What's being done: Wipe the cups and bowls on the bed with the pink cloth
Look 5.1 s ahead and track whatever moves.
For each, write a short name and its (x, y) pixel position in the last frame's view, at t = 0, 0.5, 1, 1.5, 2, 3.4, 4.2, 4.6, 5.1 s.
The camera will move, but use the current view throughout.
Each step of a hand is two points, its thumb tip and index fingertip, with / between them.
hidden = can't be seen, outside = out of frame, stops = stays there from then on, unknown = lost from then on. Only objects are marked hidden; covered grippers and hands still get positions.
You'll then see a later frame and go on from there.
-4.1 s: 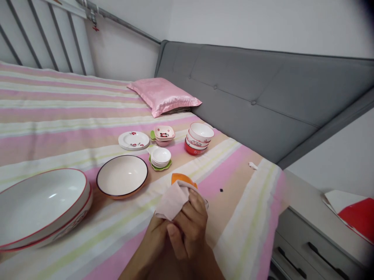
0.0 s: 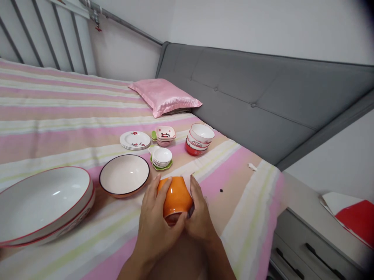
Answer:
orange bowl: (176, 198) (172, 195) (169, 192) (169, 192) (169, 193) (174, 195) (175, 198) (169, 199) (177, 197)
pale pink cloth: (192, 191) (184, 180) (184, 192) (187, 189) (188, 186) (188, 204) (187, 182) (189, 181) (189, 216)
left hand: (180, 208)/(170, 178) (174, 203)/(165, 175) (172, 202)/(163, 176) (167, 203)/(166, 178) (172, 199)/(162, 176) (178, 202)/(165, 177) (179, 206)/(171, 182) (174, 204)/(168, 181) (180, 206)/(165, 180)
right hand: (174, 211)/(191, 176) (176, 209)/(178, 184) (186, 208)/(179, 208) (173, 212)/(163, 195) (180, 203)/(185, 178) (192, 191)/(190, 178) (193, 192)/(187, 185) (177, 194)/(168, 178) (198, 182)/(187, 173)

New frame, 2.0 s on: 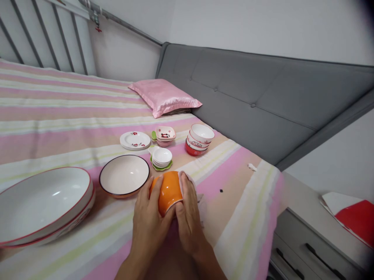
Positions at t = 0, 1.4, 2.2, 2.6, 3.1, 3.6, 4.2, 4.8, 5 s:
orange bowl: (169, 193) (174, 195) (175, 198) (169, 200) (176, 197) (171, 194) (171, 189) (170, 192) (168, 190)
pale pink cloth: (188, 187) (188, 204) (187, 183) (188, 181) (189, 216) (186, 214) (185, 201) (189, 196) (187, 208)
left hand: (172, 199)/(162, 176) (178, 202)/(165, 177) (178, 206)/(171, 182) (174, 204)/(168, 181) (180, 206)/(165, 180) (177, 200)/(156, 178) (162, 201)/(156, 178) (173, 199)/(154, 177) (172, 200)/(149, 176)
right hand: (180, 203)/(185, 178) (192, 191)/(189, 179) (193, 192)/(186, 185) (176, 194)/(168, 179) (197, 182)/(186, 173) (192, 192)/(190, 179) (172, 219)/(159, 207) (192, 204)/(186, 192) (194, 198)/(189, 188)

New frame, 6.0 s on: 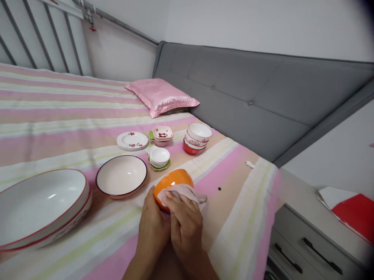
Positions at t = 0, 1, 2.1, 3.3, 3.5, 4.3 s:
pale pink cloth: (184, 194) (190, 214) (192, 213) (186, 183) (191, 182) (184, 188)
right hand: (177, 210)/(163, 197) (197, 193)/(193, 182) (196, 182)/(192, 177) (191, 192)/(183, 175) (193, 190)/(190, 174) (187, 198)/(181, 182)

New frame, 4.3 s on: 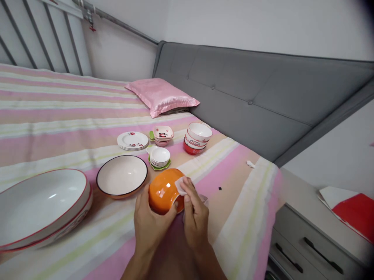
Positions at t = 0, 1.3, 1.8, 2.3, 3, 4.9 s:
orange bowl: (167, 191) (171, 193) (173, 188) (177, 195) (173, 200) (173, 192)
pale pink cloth: (184, 188) (188, 187) (187, 195) (190, 211) (185, 182) (188, 211)
left hand: (174, 199)/(152, 184) (178, 202)/(158, 182) (173, 205)/(162, 183) (181, 206)/(166, 184) (179, 209)/(168, 184) (176, 203)/(155, 183)
right hand: (187, 198)/(181, 182) (193, 196)/(186, 182) (178, 208)/(163, 195) (197, 187)/(191, 176) (188, 194)/(177, 179) (198, 194)/(194, 182)

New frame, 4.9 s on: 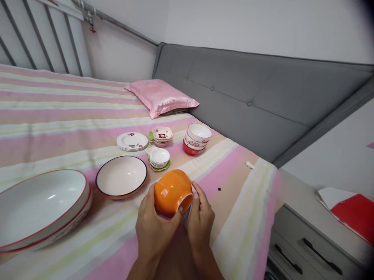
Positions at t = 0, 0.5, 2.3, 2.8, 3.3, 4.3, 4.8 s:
orange bowl: (173, 193) (174, 191) (177, 197) (177, 199) (173, 204) (172, 192) (170, 191)
pale pink cloth: (188, 212) (188, 201) (193, 216) (186, 184) (184, 183) (190, 211) (189, 205)
left hand: (176, 204)/(155, 183) (175, 206)/(160, 177) (176, 209)/(161, 179) (179, 211)/(167, 182) (179, 211)/(171, 183) (177, 201)/(152, 177) (177, 201)/(157, 179)
right hand: (198, 195)/(194, 183) (177, 217)/(168, 199) (200, 186)/(192, 177) (193, 191)/(185, 178) (181, 195)/(168, 183) (197, 193)/(195, 188) (188, 196)/(186, 192)

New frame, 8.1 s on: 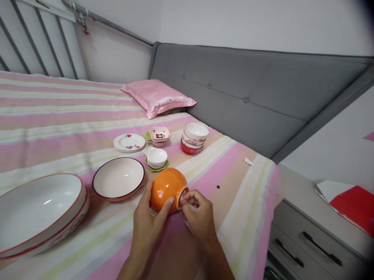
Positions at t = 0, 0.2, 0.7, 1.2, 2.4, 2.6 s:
orange bowl: (169, 191) (169, 191) (168, 190) (170, 188) (162, 195) (168, 189)
pale pink cloth: (186, 203) (194, 208) (185, 192) (187, 193) (176, 189) (180, 185)
left hand: (169, 197)/(154, 180) (171, 197)/(154, 180) (171, 200)/(156, 181) (162, 193)/(167, 189) (163, 192)/(164, 182) (178, 205)/(181, 193)
right hand: (184, 200)/(184, 201) (202, 190)/(202, 191) (183, 200)/(179, 196) (188, 191)/(189, 173) (174, 208)/(168, 186) (181, 200)/(180, 177)

